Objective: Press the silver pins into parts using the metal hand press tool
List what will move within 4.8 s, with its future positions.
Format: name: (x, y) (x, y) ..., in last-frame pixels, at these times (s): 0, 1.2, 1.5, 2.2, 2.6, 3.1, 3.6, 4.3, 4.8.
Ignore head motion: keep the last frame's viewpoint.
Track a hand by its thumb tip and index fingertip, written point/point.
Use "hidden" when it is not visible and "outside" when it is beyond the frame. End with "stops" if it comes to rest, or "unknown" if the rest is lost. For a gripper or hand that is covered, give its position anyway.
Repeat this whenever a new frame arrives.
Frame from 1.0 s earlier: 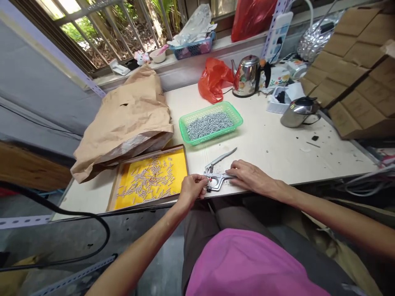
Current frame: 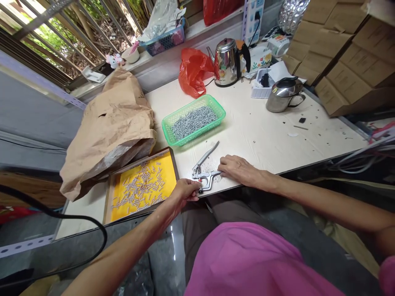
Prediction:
metal hand press tool: (206, 171) (216, 166) (216, 166) (206, 171) (206, 165) (207, 181) (202, 180) (209, 171) (210, 170)
small silver pin: (201, 184) hidden hidden hidden hidden (170, 181) hidden hidden hidden
left hand: (207, 183)/(201, 189) (217, 173)/(214, 162) (217, 167)/(215, 165) (238, 184)/(236, 172) (242, 193)/(235, 177) (243, 198)/(236, 177) (154, 178)/(158, 181) (203, 181)/(200, 186) (212, 183)/(206, 189)
right hand: (222, 174)/(222, 173) (225, 171)/(222, 161) (220, 163)/(221, 163) (216, 146)/(216, 147) (200, 188)/(201, 189) (171, 181)/(172, 183) (198, 147)/(191, 143) (226, 167)/(228, 170) (227, 167)/(229, 170)

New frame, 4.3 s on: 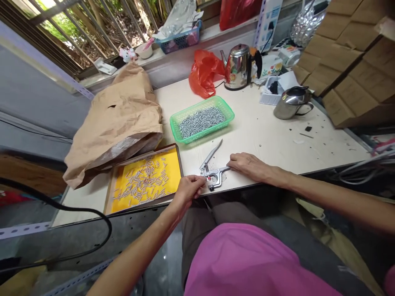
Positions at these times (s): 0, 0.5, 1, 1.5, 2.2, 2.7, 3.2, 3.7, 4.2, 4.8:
metal hand press tool: (214, 169) (216, 169) (214, 171) (216, 170) (227, 165) (214, 165) (213, 174) (209, 176) (212, 177) (214, 170)
small silver pin: (206, 178) (211, 183) (211, 183) hidden hidden hidden hidden (185, 162) hidden hidden
left hand: (208, 179)/(205, 184) (216, 182)/(210, 187) (218, 184)/(210, 189) (215, 180)/(212, 181) (229, 168)/(227, 164) (231, 173)/(231, 161) (250, 185)/(244, 171) (240, 190)/(240, 178) (160, 175)/(164, 177) (212, 177)/(208, 183)
right hand: (231, 167)/(233, 170) (232, 167)/(234, 171) (231, 171)/(214, 149) (229, 169)/(227, 158) (233, 165)/(234, 163) (232, 164)/(229, 156) (213, 163)/(210, 163) (187, 162)/(186, 165) (207, 150)/(205, 150) (228, 172)/(230, 175)

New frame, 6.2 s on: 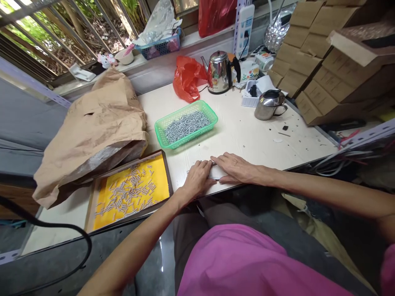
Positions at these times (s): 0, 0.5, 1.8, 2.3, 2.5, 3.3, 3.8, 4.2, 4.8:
metal hand press tool: (213, 170) (211, 167) (193, 178) (193, 178) (193, 178) (200, 175) (201, 174) (201, 175) (206, 173)
left hand: (215, 180)/(214, 164) (212, 169)/(209, 169) (146, 188)/(150, 186) (148, 176)/(152, 180) (146, 177)/(150, 181) (196, 185)/(191, 193) (200, 189)/(193, 196) (201, 190)/(194, 196) (207, 183)/(205, 177)
right hand: (219, 179)/(212, 162) (214, 165)/(218, 167) (186, 191)/(189, 192) (182, 141)/(179, 140) (207, 176)/(206, 174) (216, 176)/(218, 178) (216, 179)/(216, 177) (217, 181)/(205, 157) (217, 179)/(214, 168)

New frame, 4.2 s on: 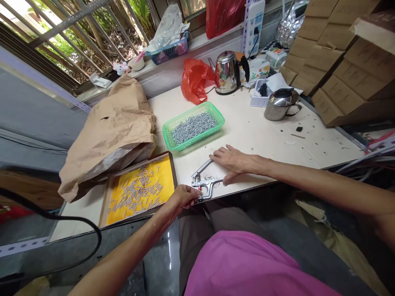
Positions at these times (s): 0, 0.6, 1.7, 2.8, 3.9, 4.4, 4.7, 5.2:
left hand: (207, 193)/(200, 198) (212, 186)/(211, 179) (227, 188)/(229, 178) (157, 177)/(162, 179) (204, 187)/(201, 192) (204, 189)/(199, 196) (204, 189)/(199, 196) (206, 191)/(200, 198)
right hand: (223, 184)/(211, 160) (223, 182)/(221, 170) (223, 161)/(221, 159) (181, 131)/(180, 128) (225, 174)/(227, 178) (227, 175)/(228, 178) stops

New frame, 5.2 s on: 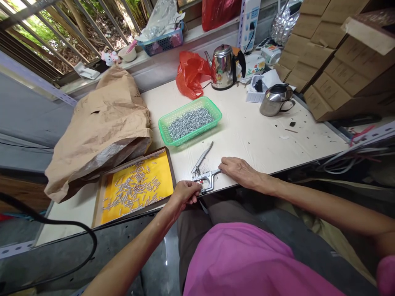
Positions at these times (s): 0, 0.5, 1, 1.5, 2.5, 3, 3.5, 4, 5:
metal hand press tool: (206, 171) (206, 171) (205, 171) (206, 171) (216, 169) (217, 172) (214, 170) (204, 175) (202, 178)
left hand: (204, 185)/(199, 193) (204, 186)/(200, 192) (205, 186)/(200, 192) (206, 185)/(200, 192) (217, 180)/(214, 165) (220, 178)/(214, 174) (216, 180)/(217, 173) (227, 187)/(227, 179) (149, 171)/(156, 169)
right hand: (226, 169)/(225, 173) (227, 169)/(225, 173) (227, 169)/(225, 173) (223, 177)/(209, 152) (221, 174)/(218, 165) (224, 171)/(226, 172) (224, 174)/(221, 166) (212, 156)/(210, 155) (188, 131)/(184, 127)

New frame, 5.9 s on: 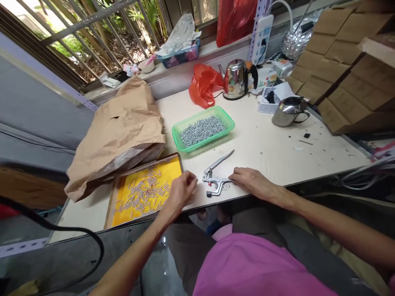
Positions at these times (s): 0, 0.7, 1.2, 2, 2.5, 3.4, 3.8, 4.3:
metal hand press tool: (217, 178) (221, 175) (220, 175) (221, 176) (221, 177) (228, 175) stops
small silver pin: (196, 178) (207, 183) (216, 187) (217, 190) (218, 191) hidden hidden hidden
left hand: (194, 180)/(194, 181) (205, 188)/(206, 191) (219, 186)/(214, 191) (221, 190)/(215, 196) (223, 192)/(216, 198) (228, 187)/(227, 172) (230, 183)/(229, 169) (230, 179)/(229, 170)
right hand: (234, 180)/(233, 183) (241, 177)/(239, 179) (242, 178)/(238, 179) (241, 178)/(240, 181) (240, 184)/(226, 158) (236, 182)/(234, 169) stops

